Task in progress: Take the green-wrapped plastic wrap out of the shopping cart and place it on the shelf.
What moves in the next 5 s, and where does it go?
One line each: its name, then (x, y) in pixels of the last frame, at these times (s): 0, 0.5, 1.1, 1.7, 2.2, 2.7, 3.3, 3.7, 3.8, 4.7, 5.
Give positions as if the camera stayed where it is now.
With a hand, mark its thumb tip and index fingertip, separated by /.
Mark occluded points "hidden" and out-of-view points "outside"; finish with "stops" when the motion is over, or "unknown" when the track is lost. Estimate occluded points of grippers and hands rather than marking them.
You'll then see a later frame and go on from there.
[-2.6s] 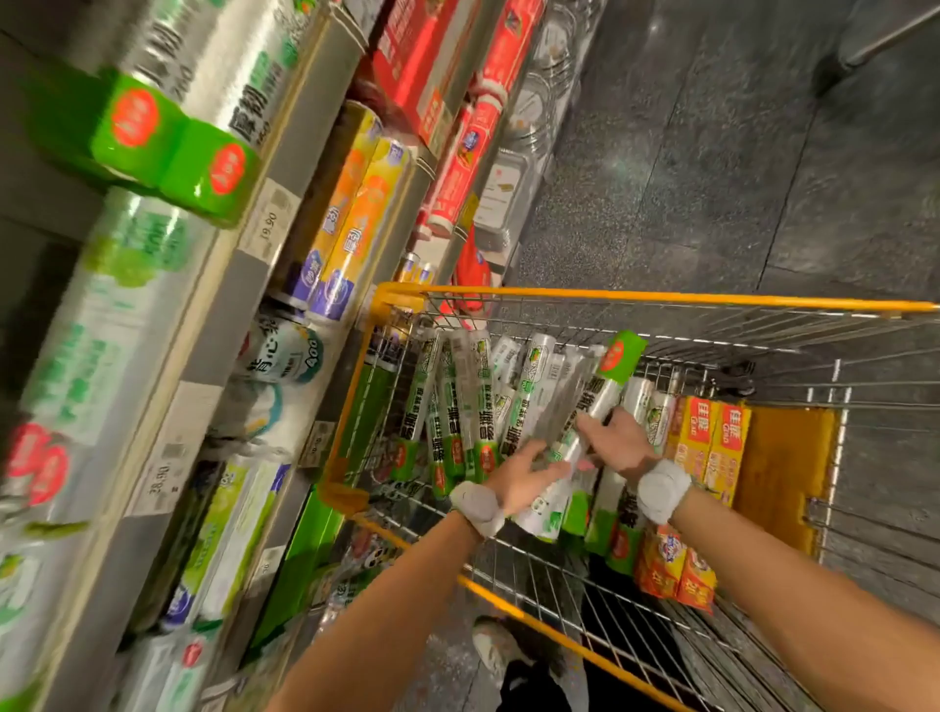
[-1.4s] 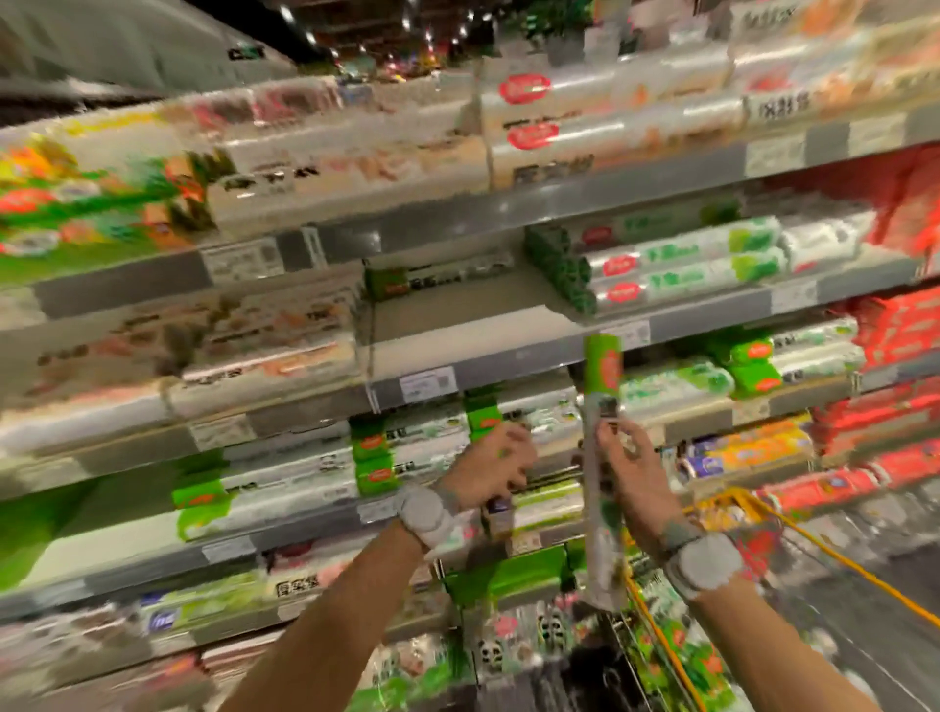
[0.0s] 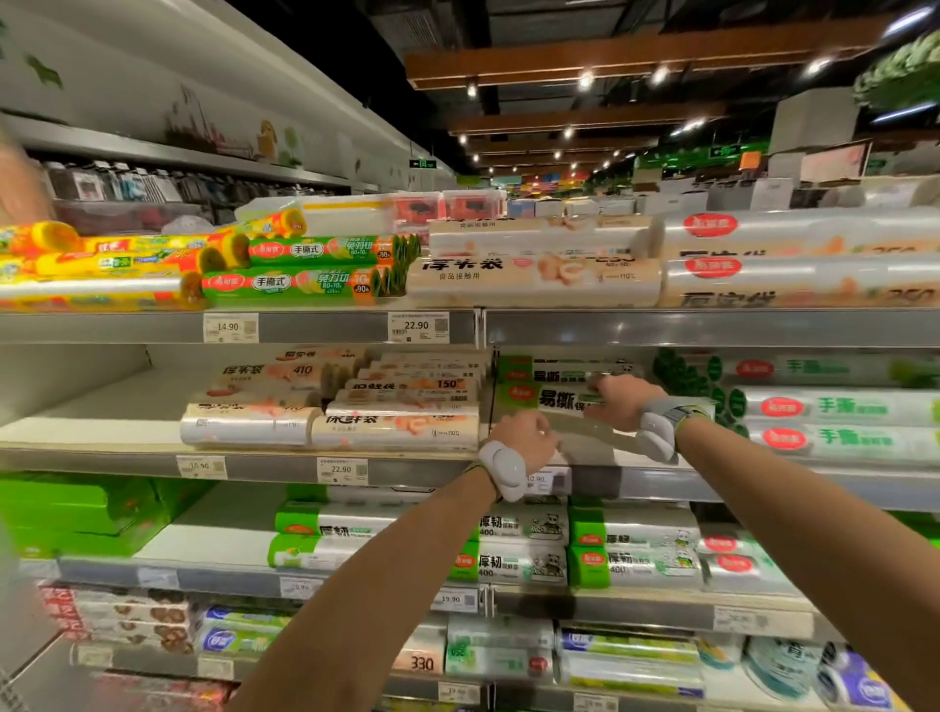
green-ended plastic wrap roll: (602, 401) (585, 394) (573, 383) stops
left hand: (552, 431)/(550, 435) (577, 441)/(559, 444) (562, 442)/(551, 441) (562, 442)/(551, 441) (562, 440)/(551, 439) (553, 431)/(550, 437) (721, 472)/(731, 467) outside outside outside outside
right hand: (581, 409)/(592, 395) (575, 396)/(580, 375) (572, 386)/(566, 370) (572, 380)/(566, 369) (572, 380)/(566, 368) (560, 388)/(566, 356) (740, 493)/(738, 477) outside outside outside outside

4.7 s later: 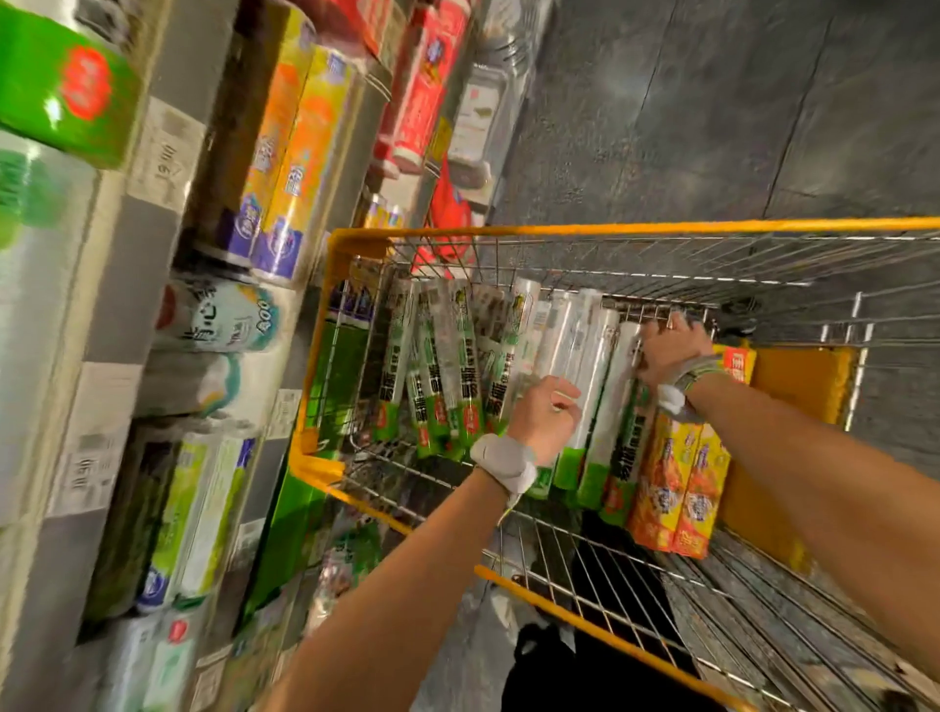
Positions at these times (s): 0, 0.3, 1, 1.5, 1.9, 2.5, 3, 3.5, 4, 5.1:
green-ended plastic wrap roll: (633, 437) (633, 437) (627, 471) outside outside hidden hidden outside outside outside
left hand: (567, 411)/(575, 402) (549, 418)/(559, 411) (505, 496)/(511, 471) outside outside unknown
right hand: (646, 361)/(662, 327) (634, 371)/(661, 355) (662, 380)/(698, 353) (381, 528)/(394, 530) outside unknown

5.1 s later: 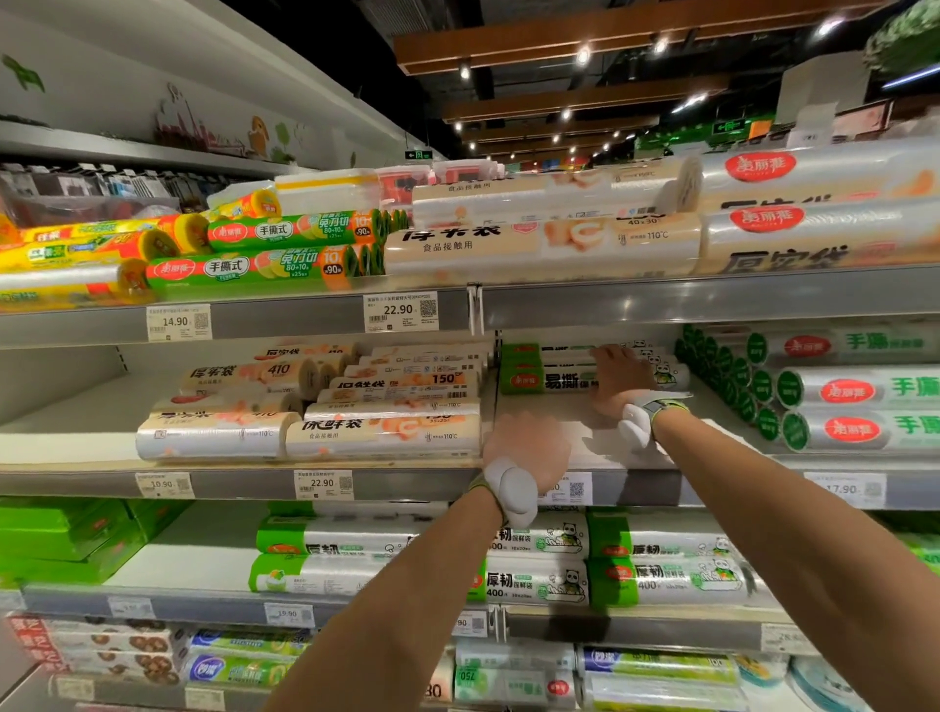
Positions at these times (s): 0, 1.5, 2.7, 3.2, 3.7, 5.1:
green-ended plastic wrap roll: hidden outside outside outside outside (632, 396)
green-ended plastic wrap roll: hidden outside outside (894, 689) (574, 554) (509, 433)
left hand: (556, 435)/(549, 441) outside outside outside (623, 684)/(583, 643) (543, 468)/(524, 411)
right hand: (595, 386)/(593, 351) outside outside outside (728, 706)/(726, 674) (609, 410)/(589, 378)

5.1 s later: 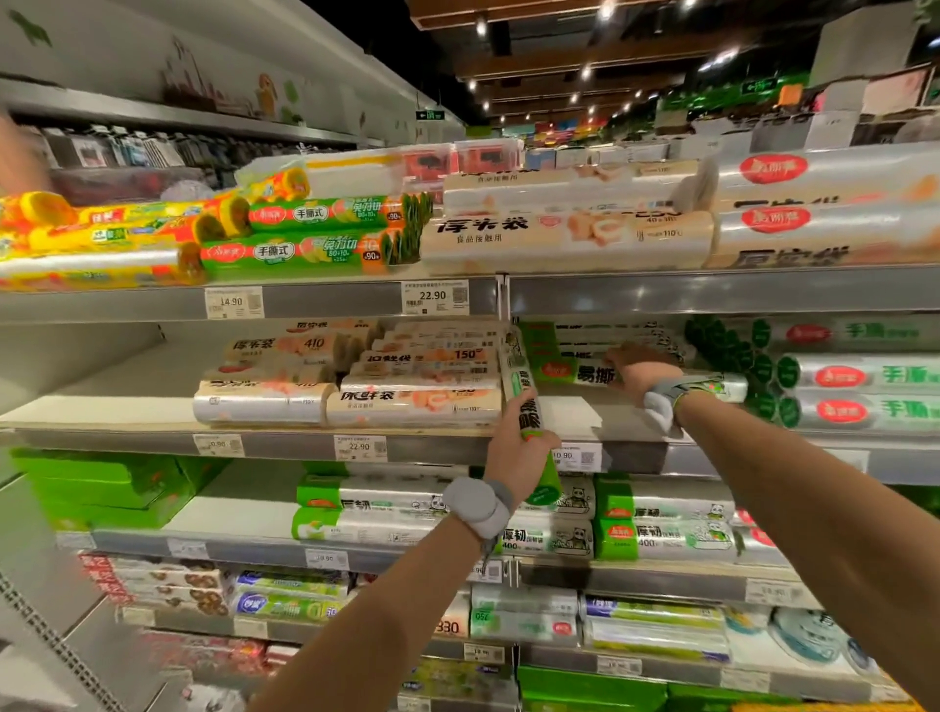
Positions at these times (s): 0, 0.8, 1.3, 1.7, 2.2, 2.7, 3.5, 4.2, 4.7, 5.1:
green-ended plastic wrap roll: (639, 377) (613, 366) (611, 369) stops
green-ended plastic wrap roll: (527, 408) (525, 408) (524, 409) (524, 404) (591, 399) (632, 396) (616, 383) (614, 384) (615, 385) (606, 385)
left hand: (557, 440)/(542, 390) (549, 437)/(536, 389) (551, 434)/(538, 388) (543, 448)/(515, 399) (529, 440)/(501, 417) (552, 412)/(495, 360) (547, 428)/(575, 428) (551, 426)/(575, 426) (550, 425)/(575, 426) (565, 418)/(586, 401)
right hand: (617, 389)/(600, 359) (589, 367)/(582, 353) (593, 372)/(583, 354) (564, 383)/(574, 355) (597, 421)/(591, 369) (629, 412)/(624, 377) (610, 395)/(610, 366) (607, 393)/(610, 365) (608, 395)/(608, 369) (619, 387)/(618, 371)

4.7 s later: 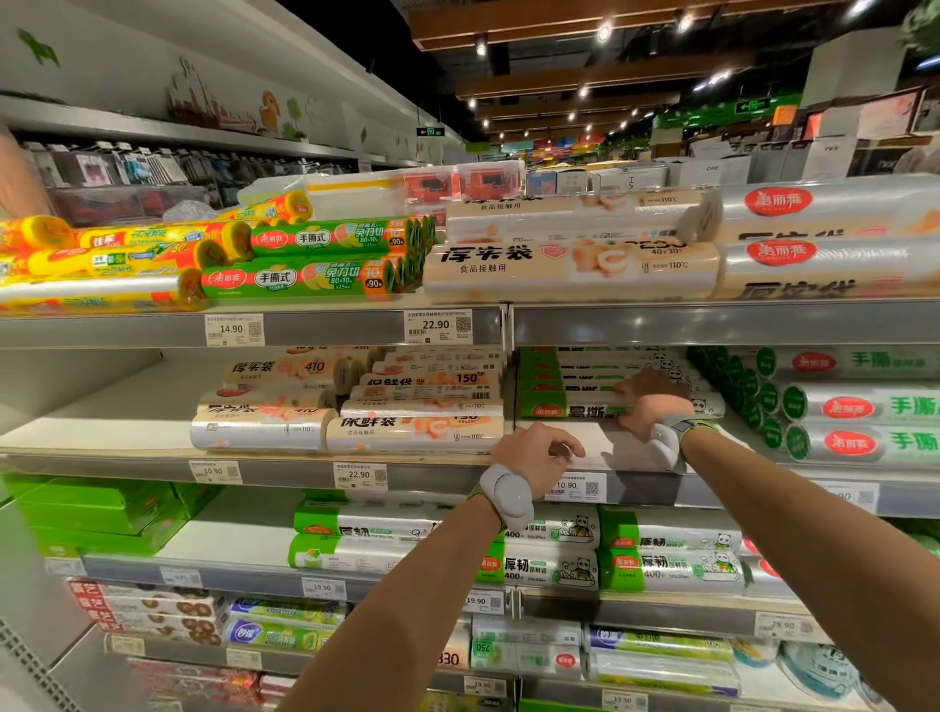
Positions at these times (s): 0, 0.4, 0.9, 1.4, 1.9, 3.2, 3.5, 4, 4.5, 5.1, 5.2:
green-ended plastic wrap roll: hidden hidden hidden hidden outside outside outside outside outside (683, 609) (685, 562)
green-ended plastic wrap roll: hidden hidden hidden hidden outside outside outside outside (680, 573) (487, 481) (484, 465)
left hand: (555, 454)/(580, 455) (570, 447)/(592, 431) (849, 644)/(857, 647) outside outside outside outside outside outside/(673, 640) (531, 595)/(507, 567) (523, 585)/(501, 556)
right hand: (613, 420)/(612, 393) (624, 414)/(624, 398) outside outside outside outside outside outside outside (671, 621)/(645, 555) (670, 581)/(645, 516)

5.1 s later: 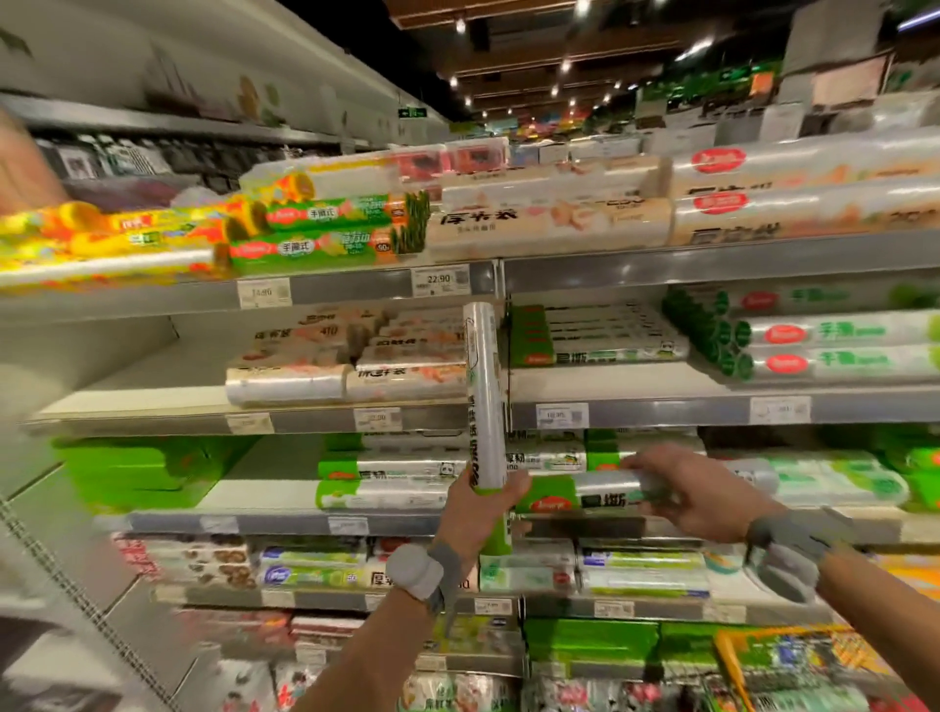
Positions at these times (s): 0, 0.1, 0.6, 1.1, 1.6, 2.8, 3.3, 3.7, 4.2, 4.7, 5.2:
green-ended plastic wrap roll: (643, 486) (645, 450) (621, 366) (607, 360) (610, 361) (604, 348) stops
green-ended plastic wrap roll: (486, 418) (483, 405) (495, 414) (505, 407) (510, 407) (509, 407) (620, 387) (619, 372) stops
left hand: (526, 489)/(506, 474) (519, 482)/(501, 465) (516, 478)/(495, 465) (515, 467)/(498, 449) (519, 468)/(503, 450) (487, 473)/(480, 445) (550, 406)/(535, 371) (542, 370)/(529, 329) (537, 373)/(530, 357) (531, 377)/(540, 361) (529, 376)/(540, 360)
right hand: (636, 501)/(616, 455) (635, 471)/(615, 425) (600, 374)/(593, 347) (602, 362)/(595, 348) (599, 362)/(597, 348) (591, 342)/(598, 319) (580, 392)/(565, 354) (591, 376)/(582, 344) (586, 379)/(577, 352) stops

